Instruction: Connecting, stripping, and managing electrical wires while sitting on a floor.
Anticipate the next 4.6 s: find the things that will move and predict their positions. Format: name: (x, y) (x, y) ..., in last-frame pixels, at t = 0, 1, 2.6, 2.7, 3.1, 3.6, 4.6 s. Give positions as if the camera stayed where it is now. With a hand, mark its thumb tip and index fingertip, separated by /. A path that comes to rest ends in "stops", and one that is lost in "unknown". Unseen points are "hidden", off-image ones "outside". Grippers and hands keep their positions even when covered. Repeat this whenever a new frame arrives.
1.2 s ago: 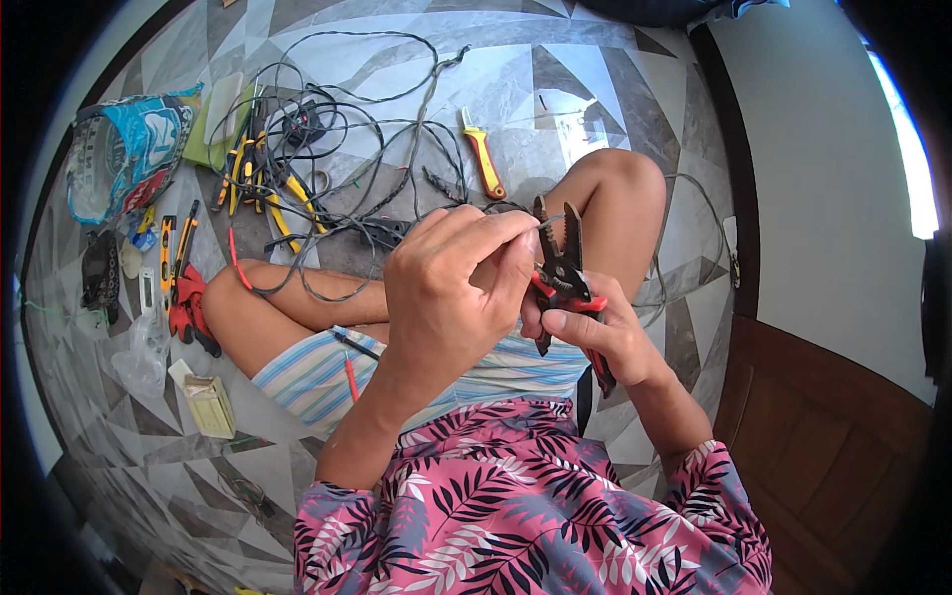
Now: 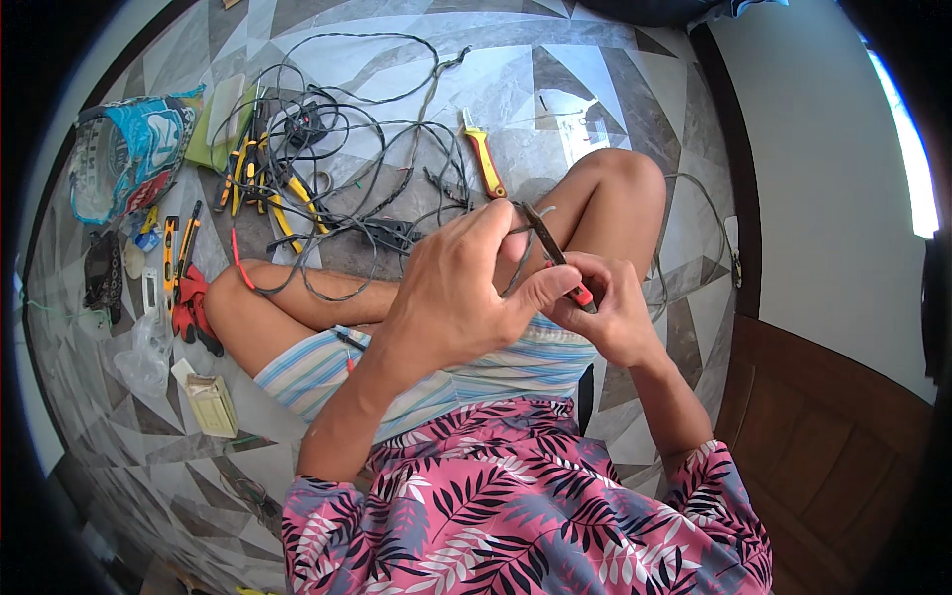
red and black wire stripper: (562, 268) (514, 408) stops
thin gray twisted wire: (527, 238) (340, 375) (298, 418) stops
left hand: (564, 267)/(510, 258) (375, 396)/(370, 382) (319, 398)/(327, 391) (323, 417)/(328, 410) (332, 423)/(332, 413) (324, 421)/(319, 407) (321, 467)/(315, 465)
right hand: (544, 305)/(545, 281) (456, 330)/(432, 304) unknown

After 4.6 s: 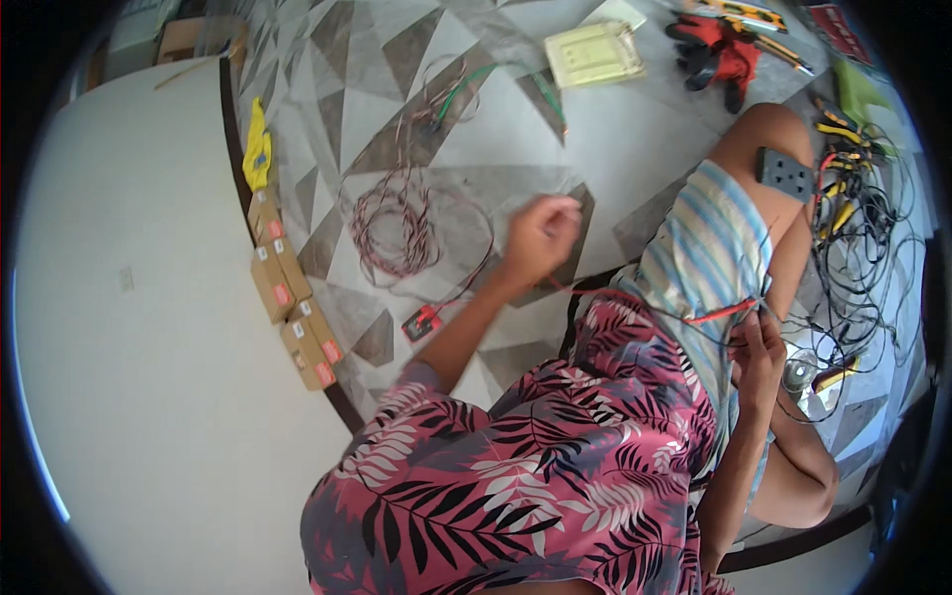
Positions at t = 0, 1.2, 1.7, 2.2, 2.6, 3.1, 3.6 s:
red and black multimeter: (422, 323) (585, 168) (622, 160) stops
black test probe: (763, 293) (751, 351) (730, 336) (775, 407) (738, 384) (764, 312) (753, 300)
red test probe: (721, 312) (703, 358) hidden hidden hidden hidden hidden
thin gray twisted wire: (785, 320) (785, 320) (785, 320) (785, 320) (785, 320) (775, 293) (761, 276)
left hand: (571, 218)/(572, 210) (573, 171)/(592, 177) (629, 257)/(636, 247) (682, 277)/(691, 269) (698, 326)/(718, 303) (720, 289)/(729, 272) (716, 270)/(718, 261)
right hand: (757, 312)/(742, 323) (734, 344)/(727, 350) (692, 336)/(691, 333) (742, 415)/(745, 397) (716, 379)/(733, 357) (727, 300)/(732, 304) (718, 293)/(723, 297)

